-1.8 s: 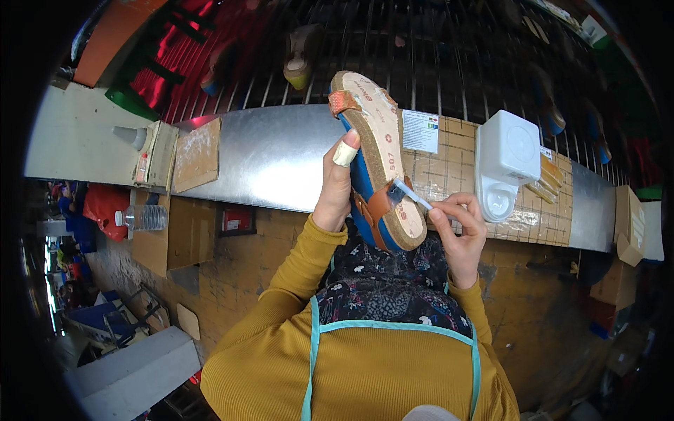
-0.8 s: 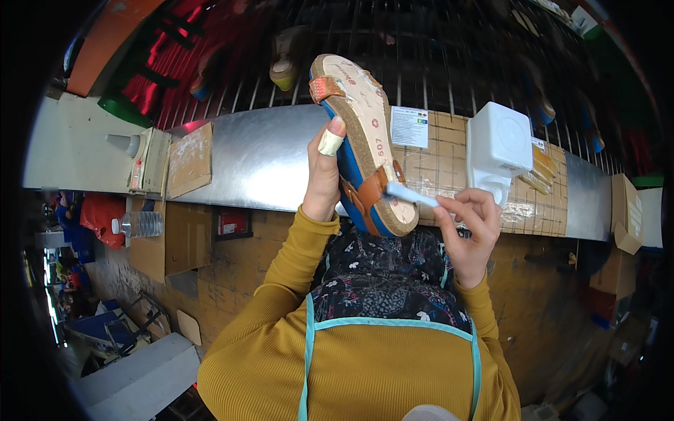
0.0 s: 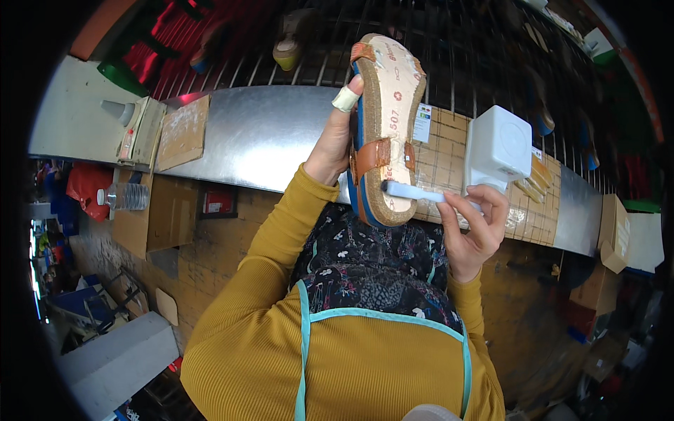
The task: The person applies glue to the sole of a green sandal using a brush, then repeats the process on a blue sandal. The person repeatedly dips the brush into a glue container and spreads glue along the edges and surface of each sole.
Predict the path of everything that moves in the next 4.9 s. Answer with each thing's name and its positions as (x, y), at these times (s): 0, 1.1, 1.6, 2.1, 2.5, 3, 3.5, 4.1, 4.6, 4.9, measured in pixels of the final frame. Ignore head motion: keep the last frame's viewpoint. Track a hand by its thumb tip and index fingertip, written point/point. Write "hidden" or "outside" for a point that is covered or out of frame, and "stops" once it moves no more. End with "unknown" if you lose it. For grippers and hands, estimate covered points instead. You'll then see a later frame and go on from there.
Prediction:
cork sandal with brown straps on blue last: (385, 132) (390, 142) (404, 149) (398, 146) (409, 150) (386, 80) (400, 50) (376, 39) stops
pale blue glue toothbrush: (423, 194) (416, 206) (444, 161) (461, 156) (458, 90) (571, 162) (563, 147) (556, 136) (545, 111) (565, 111)
left hand: (354, 74)/(391, 84) (344, 89)/(401, 96) (389, 99)/(413, 114) (391, 111)/(397, 124) (394, 127)/(393, 128) (351, 75)/(390, 88) (362, 52)/(386, 55) (354, 57)/(369, 74) (332, 118)/(360, 112) (329, 114)/(358, 111)
right hand: (430, 212)/(445, 198) (423, 218)/(435, 207) (449, 183)/(458, 174) (412, 187)/(441, 153) (407, 124)/(441, 96) (555, 153)/(554, 153) (543, 114)/(538, 109) (542, 125)/(537, 122) (518, 108)/(539, 117) (538, 102)/(555, 118)

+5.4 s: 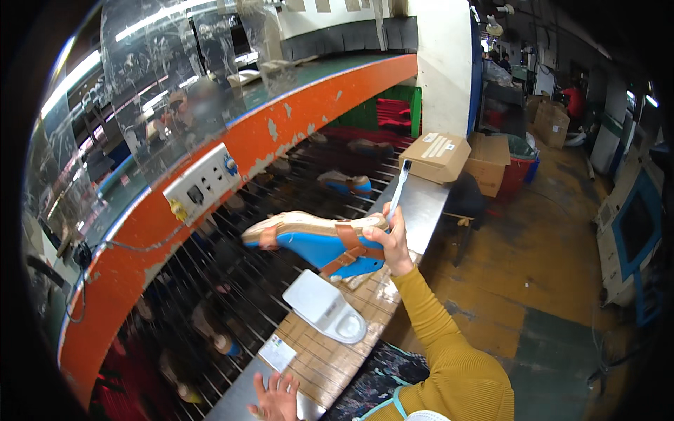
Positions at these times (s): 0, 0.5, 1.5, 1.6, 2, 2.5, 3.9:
cork sandal with brown straps on blue last: (318, 242) (309, 412) outside outside (280, 398) (291, 382) (279, 384)
pale blue glue toothbrush: (398, 192) (346, 302) (369, 316) (374, 315) (362, 316) (280, 348) (288, 340)
left hand: (249, 405)/(256, 367) outside/(304, 388) (243, 420)/outside (242, 418)/outside (267, 404)/(236, 391) (294, 380)/(268, 377) (290, 374)/(270, 377)
right hand: (363, 230)/(382, 212) (353, 335)/(354, 328) (381, 311)/(382, 309) (383, 309)/(386, 309) (369, 315)/(369, 312) (296, 348)/(289, 341) (301, 336)/(292, 328)

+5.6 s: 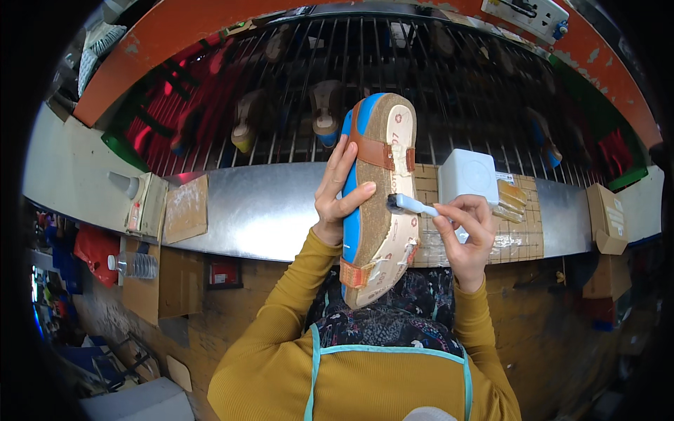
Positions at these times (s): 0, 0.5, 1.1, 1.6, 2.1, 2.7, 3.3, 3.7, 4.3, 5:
cork sandal with brown straps on blue last: (379, 200) (383, 189) (382, 184) (383, 187) (374, 192) (371, 188) (370, 185) (373, 183) (379, 178) (370, 185)
pale blue glue toothbrush: (421, 208) (421, 228) (423, 231) (432, 196) (420, 231) (422, 221) (430, 222) (423, 236) (423, 243) (419, 252)
left hand: (381, 195)/(374, 184) (390, 187)/(379, 167) (386, 178)/(375, 155) (388, 181)/(379, 157) (381, 188)/(374, 163) (377, 183)/(373, 155) (373, 184)/(369, 156) (379, 179)/(363, 148) (387, 171)/(358, 136) (382, 185)/(352, 139)
right hand: (432, 218)/(437, 205) (426, 238)/(434, 224) (428, 240)/(438, 228) (446, 213)/(448, 204) (429, 244)/(429, 234) (432, 228)/(432, 218) (439, 239)/(446, 230) (435, 246)/(442, 234) (434, 250)/(444, 239) (432, 256)/(437, 248)

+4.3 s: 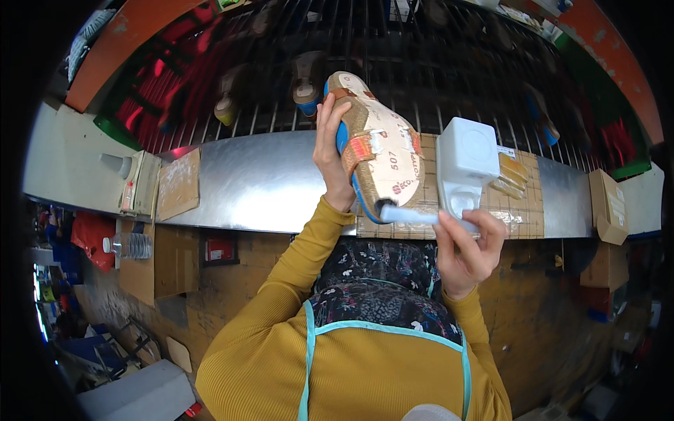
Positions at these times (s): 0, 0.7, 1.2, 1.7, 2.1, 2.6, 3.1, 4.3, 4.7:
cork sandal with brown straps on blue last: (373, 147) (364, 155) (364, 161) (359, 156) (364, 148) (320, 138) (295, 194) (402, 185) (390, 187)
pale blue glue toothbrush: (419, 217) (414, 226) (417, 222) (425, 202) (398, 209) (484, 211) (473, 213) (452, 185) (424, 171)
left hand: (382, 141)/(351, 104) (375, 154)/(345, 107) (389, 169)/(360, 111) (391, 168)/(359, 108) (380, 152)/(345, 106) (282, 143)/(288, 119) (271, 166)/(325, 138) (384, 172)/(401, 162) (390, 196)/(388, 171)
right hand: (431, 224)/(442, 212) (428, 231)/(434, 221) (425, 226)/(435, 213) (429, 215)/(443, 201) (409, 221)/(416, 205) (491, 226)/(492, 222) (486, 225)/(486, 222) (466, 201)/(474, 190) (437, 188)/(443, 176)

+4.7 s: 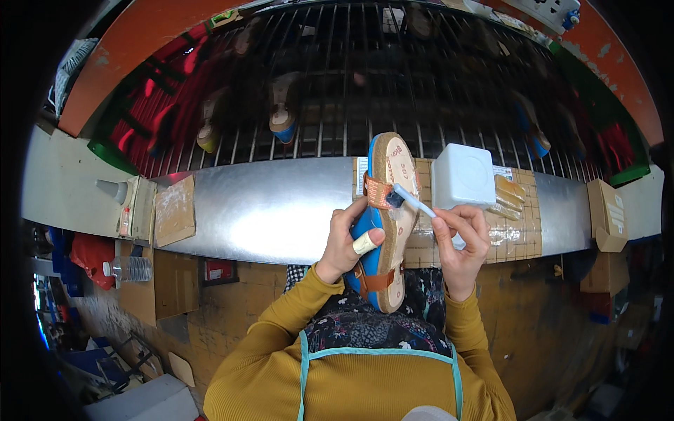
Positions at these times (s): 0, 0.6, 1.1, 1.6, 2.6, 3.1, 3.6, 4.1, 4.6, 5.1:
cork sandal with brown straps on blue last: (383, 221) (382, 222) (385, 220) (377, 214) (383, 215) (374, 204) (374, 211) (358, 199) (356, 199) (350, 194)
pale blue glue toothbrush: (418, 204) (419, 197) (426, 190) (426, 187) (412, 213) (406, 225) (411, 215) (401, 242) (393, 226) (394, 241)
left hand: (384, 233)/(381, 203) (372, 209)/(389, 195) (380, 202)/(387, 187) (379, 206)/(372, 181) (365, 177)/(390, 176) (355, 167)/(382, 164) (348, 170)/(386, 170) (326, 167)/(360, 160) (328, 171)/(355, 160) (321, 167)/(349, 155)
right hand: (431, 221)/(437, 209) (430, 207)/(432, 197) (439, 208)/(445, 198) (436, 204)/(444, 192) (424, 220)/(429, 210) (418, 230)/(423, 220) (427, 215)/(428, 203) (412, 248)/(414, 238) (407, 239)/(411, 228) (407, 246)/(411, 234)

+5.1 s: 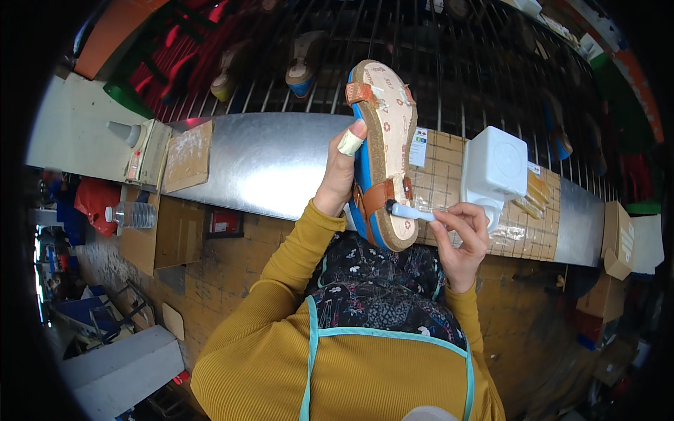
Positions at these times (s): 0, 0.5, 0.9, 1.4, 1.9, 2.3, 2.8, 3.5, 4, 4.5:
cork sandal with brown straps on blue last: (381, 156) (353, 134) (349, 137) (350, 137) (357, 143) (357, 149) (358, 156) (362, 159) (364, 155) (371, 155)
pale blue glue toothbrush: (418, 214) (413, 209) (405, 216) (417, 222) (410, 218) (395, 225) (386, 228) (389, 217) (376, 213) (397, 203)
left hand: (356, 121)/(384, 116) (327, 117)/(344, 103) (324, 119)/(342, 105) (310, 93)/(353, 87) (313, 97)/(359, 92) (312, 107)/(363, 100) (314, 115)/(369, 108) (311, 119)/(370, 110) (325, 111)/(368, 111) (338, 115)/(375, 114)
right hand: (430, 221)/(437, 209) (427, 218)/(429, 209) (423, 220)/(429, 208) (427, 230)/(438, 219) (416, 229)/(425, 218) (404, 234)/(410, 223) (397, 234)/(402, 224) (399, 228)/(406, 215) (394, 224)/(396, 211) (410, 216)/(416, 204)

